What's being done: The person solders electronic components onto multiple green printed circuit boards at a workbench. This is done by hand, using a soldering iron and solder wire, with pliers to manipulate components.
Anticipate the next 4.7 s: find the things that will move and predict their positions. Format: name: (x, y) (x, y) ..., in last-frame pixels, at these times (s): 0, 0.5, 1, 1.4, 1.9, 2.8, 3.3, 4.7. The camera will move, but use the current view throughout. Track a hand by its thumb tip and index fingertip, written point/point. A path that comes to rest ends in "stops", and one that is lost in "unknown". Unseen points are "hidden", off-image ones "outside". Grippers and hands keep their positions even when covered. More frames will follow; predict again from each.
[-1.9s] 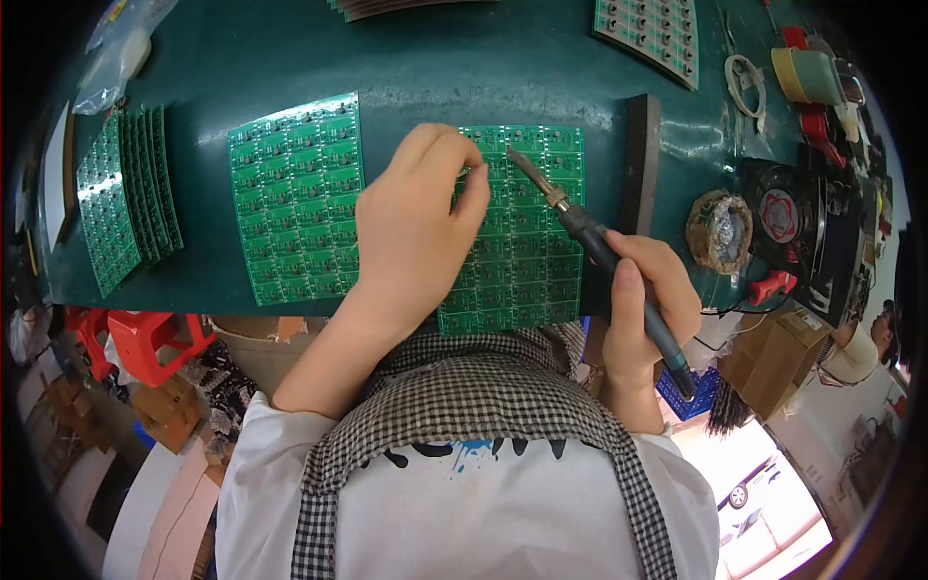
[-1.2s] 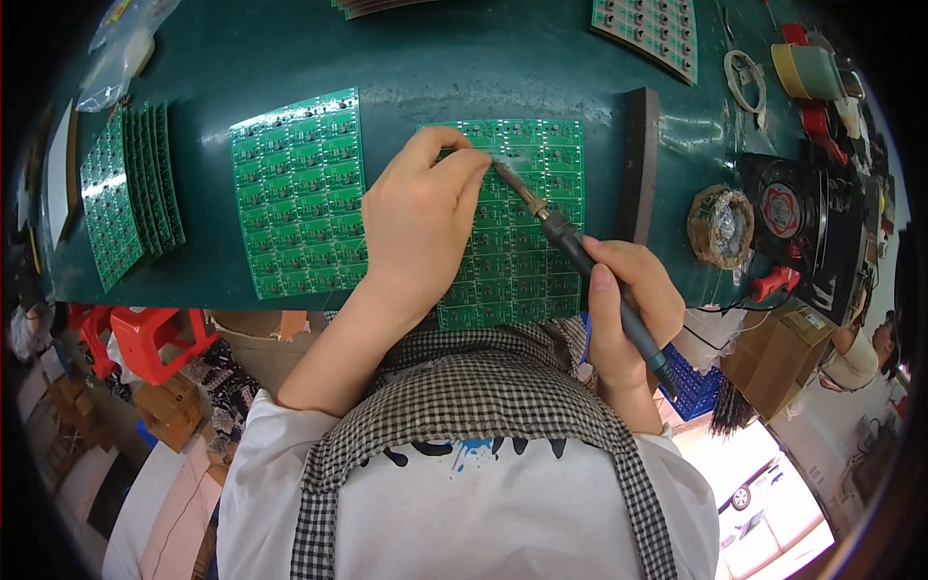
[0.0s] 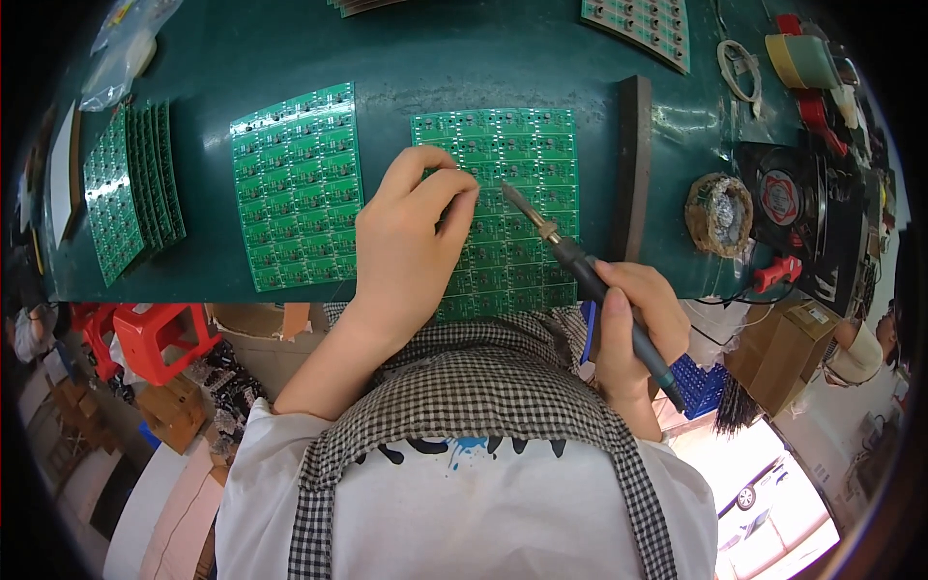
soldering iron: (589, 278) (577, 288) (582, 313) (576, 313) (659, 316) (577, 337) (573, 346) (577, 364)
thin solder wire: (480, 187) (478, 197) (469, 236) (474, 227) (466, 259) (481, 249) (488, 254) (480, 297)
left hand: (468, 195)/(465, 185) (470, 209)/(466, 197) (471, 243)/(466, 230) (469, 236)/(466, 221) (472, 265)/(465, 253) (470, 260)/(470, 252) (473, 258)/(473, 250) (472, 300)/(474, 294)
right hand: (601, 289)/(602, 266) (590, 292)/(591, 272) (597, 320)/(599, 302) (586, 315)/(589, 297) (682, 351)/(683, 322) (587, 346)/(586, 326) (586, 354)/(587, 335) (592, 372)/(594, 355)

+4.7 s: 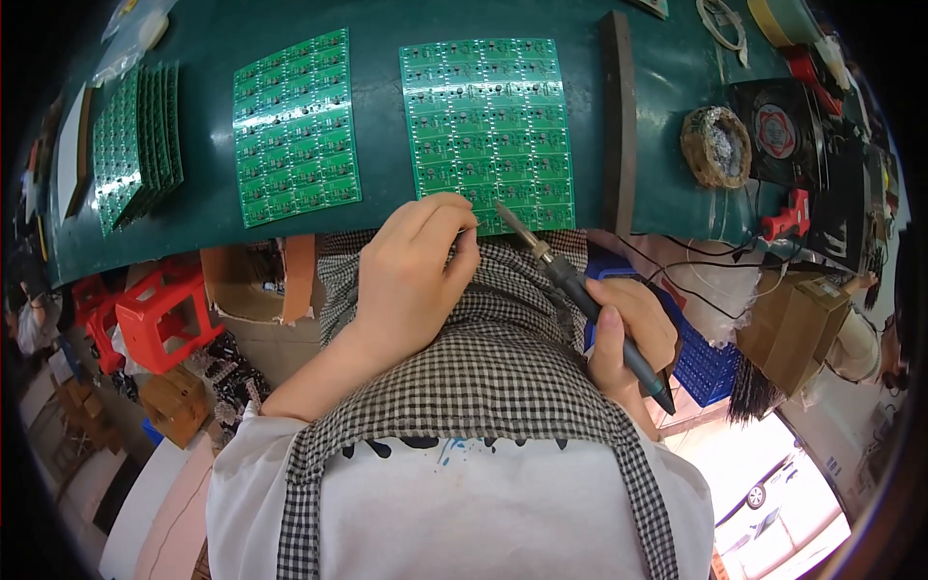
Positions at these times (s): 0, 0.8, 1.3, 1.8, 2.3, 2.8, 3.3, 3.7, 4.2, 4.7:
soldering iron: (581, 296) (586, 277) (687, 275) (659, 290) (578, 300) (575, 310) (610, 241) (558, 127) (531, 120) (546, 144)
thin solder wire: (473, 228) (475, 196) (453, 211) (467, 232) (475, 225) (487, 229) (221, 114) (399, 60) (418, 70) (417, 89)
left hand: (464, 233)/(466, 223) (463, 207)/(463, 193) (456, 213)/(451, 202) (468, 233)/(464, 222) (468, 231)/(466, 219) (468, 236)/(470, 225) (205, 129)/(212, 116) (404, 58)/(395, 54) (418, 77)/(410, 73) (419, 93)/(413, 86)
right hand: (599, 306)/(599, 284) (601, 285)/(597, 262) (706, 302)/(703, 267) (666, 328)/(673, 293) (594, 305)/(591, 285) (591, 324)/(588, 300) (627, 261)/(623, 232) (574, 128)/(566, 105) (541, 120)/(535, 95) (560, 148)/(553, 125)

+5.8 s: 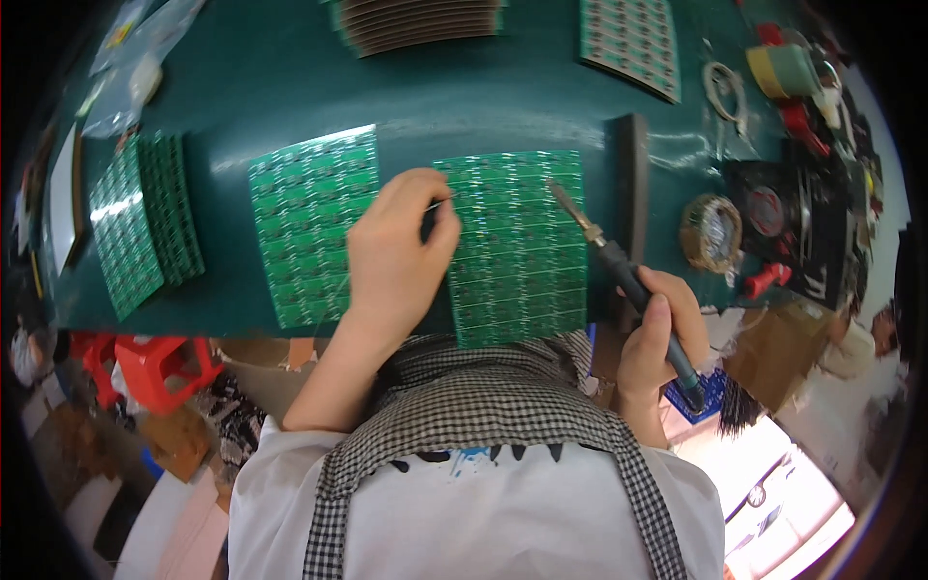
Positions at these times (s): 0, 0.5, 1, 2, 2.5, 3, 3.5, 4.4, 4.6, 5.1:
soldering iron: (629, 283) (688, 327) (554, 271) (550, 289) (546, 300) (554, 301) (559, 308) (552, 329) (557, 335) (548, 338)
thin solder wire: (436, 204) (419, 216) (432, 201) (450, 211) (454, 215) (441, 240) (440, 253) (457, 245) (443, 273) (460, 260)
left hand: (442, 207)/(440, 194) (422, 216)/(420, 206) (437, 205)/(430, 197) (443, 226)/(437, 213) (445, 224)/(443, 212) (442, 242)/(440, 233) (445, 255)/(440, 245) (441, 252)/(442, 243) (446, 274)/(445, 266) (449, 272)/(447, 261)
right hand: (651, 297)/(643, 271) (664, 343)/(692, 317) (566, 274)/(560, 250) (563, 296)/(558, 273) (553, 303)/(551, 279) (565, 305)/(561, 283) (571, 311)/(567, 289) (562, 329)/(559, 311) (572, 337)/(568, 318) (558, 337)/(556, 321)

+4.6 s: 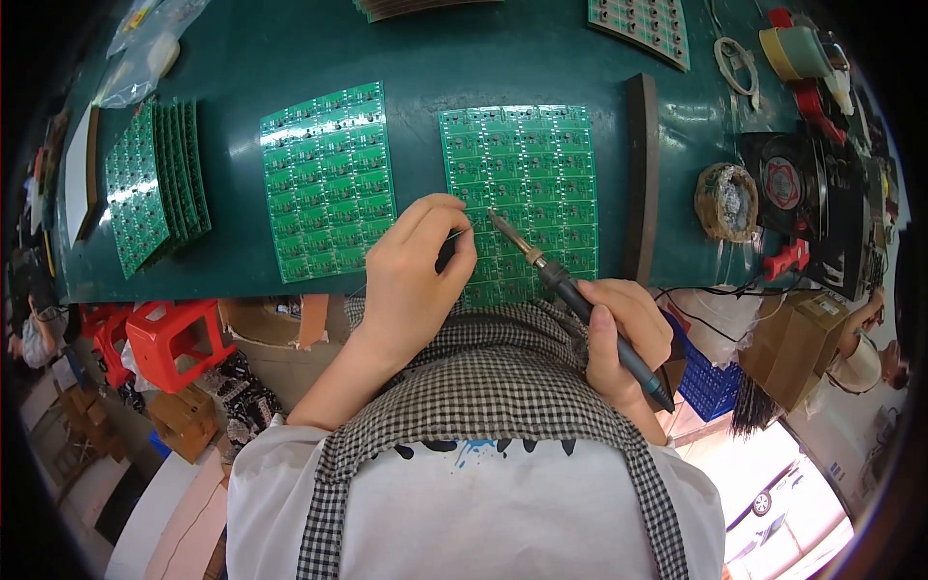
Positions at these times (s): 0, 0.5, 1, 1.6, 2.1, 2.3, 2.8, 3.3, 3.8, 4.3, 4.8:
soldering iron: (576, 302) (567, 305) (574, 326) (570, 335) (572, 337) (568, 333) (701, 320) (621, 357) (568, 346) (565, 356) (565, 365)
thin solder wire: (460, 233) (478, 222) (466, 255) (479, 250) (478, 255) (476, 251) (467, 260) (477, 276) (468, 271) (482, 272) (480, 281)
left hand: (463, 235)/(462, 226) (467, 233)/(465, 221) (463, 257)/(464, 249) (465, 259)/(465, 247) (463, 266)/(464, 259) (466, 260)/(465, 254) (453, 269)/(453, 260) (465, 286)/(462, 276) (466, 276)/(462, 268) (472, 280)/(467, 271) (471, 291)/(469, 282)
right hand: (592, 305)/(589, 284) (577, 305)/(575, 286) (586, 328)/(585, 309) (581, 337)/(578, 317) (584, 341)/(585, 325) (577, 336)/(578, 317) (713, 346)/(714, 312) (625, 388)/(634, 352) (576, 351)/(577, 328) (573, 362)/(574, 342) (572, 370)/(572, 353)

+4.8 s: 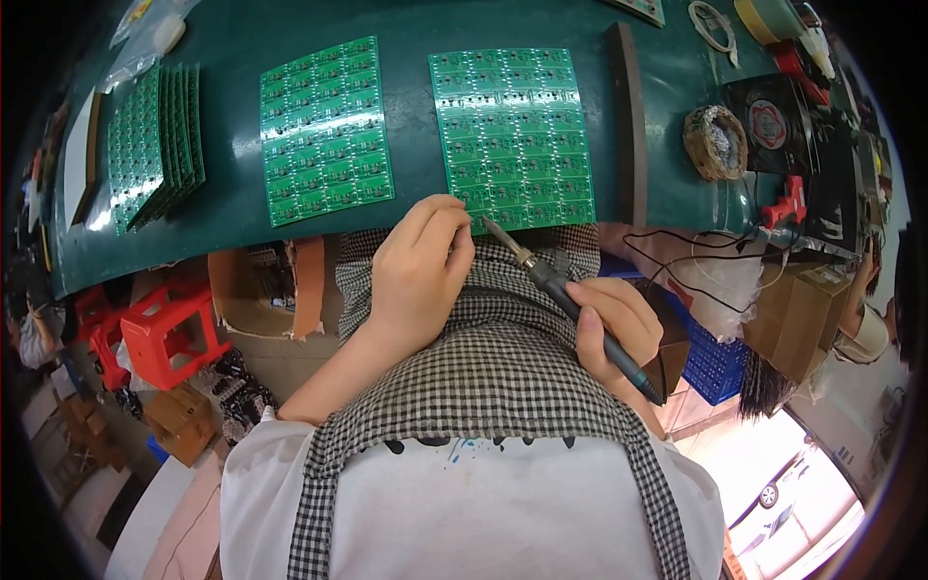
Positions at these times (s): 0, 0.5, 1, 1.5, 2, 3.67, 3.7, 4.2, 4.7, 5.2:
soldering iron: (568, 302) (587, 316) (638, 204) (627, 182) (635, 182) (678, 228) (673, 225) (663, 223) (648, 224) (633, 221)
green circuit board panel: (512, 136) (512, 136) (512, 136) (514, 140) (517, 128) (199, 143) (178, 152) (159, 136) (124, 152) (124, 152)
green circuit board panel: (325, 130) (325, 130) (325, 130) (325, 130) (325, 130) (325, 130) (325, 130) (325, 130) (325, 130) (305, 151)
thin solder wire: (473, 220) (474, 232) (453, 211) (431, 190) (407, 227) hidden hidden hidden hidden hidden
left hand: (464, 232)/(462, 221) (458, 236)/(459, 224) (412, 173)/(413, 162) (452, 198)/(440, 157) (462, 224)/(444, 156) (162, 224)/(157, 194) (132, 230)/(130, 203) (125, 189)/(128, 174) (339, 217)/(311, 171) (288, 247)/(293, 230)
right hand: (577, 308)/(574, 286) (593, 330)/(595, 307) (609, 228)/(638, 186) (584, 185)/(595, 165) (591, 187)/(604, 161) (653, 213)/(666, 178) (654, 213)/(664, 178) (647, 218)/(642, 186) (617, 214)/(607, 184) (572, 220)/(590, 210)

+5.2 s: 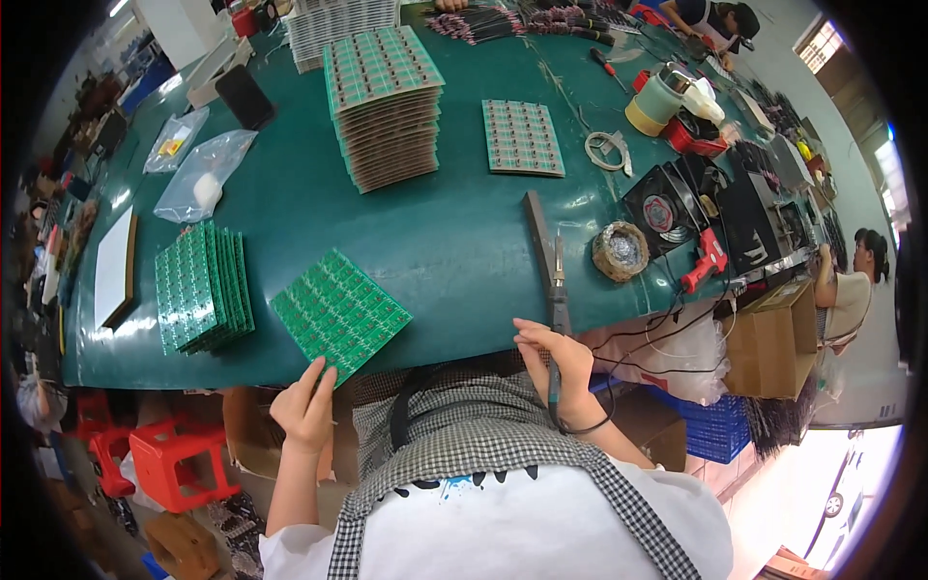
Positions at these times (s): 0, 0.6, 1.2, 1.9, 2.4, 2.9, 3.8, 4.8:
soldering iron: (558, 331) (662, 251) (669, 252) (671, 106) (586, 124) (570, 124) (558, 135) (563, 133)
green circuit board panel: (341, 313) (554, 261) (575, 224) (583, 65) (531, 123) (521, 124) (517, 141) (516, 140)
thin solder wire: hidden hidden hidden (384, 140) (453, 186) (442, 174) (438, 172) hidden
left hand: (323, 382)/(329, 368) (434, 263)/(437, 241) (275, 373)/(324, 432) (492, 55)/(483, 19) (497, 120)/(493, 114) (482, 116)/(480, 116) (484, 130)/(478, 132) (482, 131)/(475, 123)
right hand: (518, 343)/(525, 332) (602, 278)/(640, 278) (635, 241)/(648, 234) (645, 78)/(656, 54) (572, 125)/(573, 99) (561, 128)/(562, 103) (551, 142)/(551, 123) (552, 140)/(554, 120)

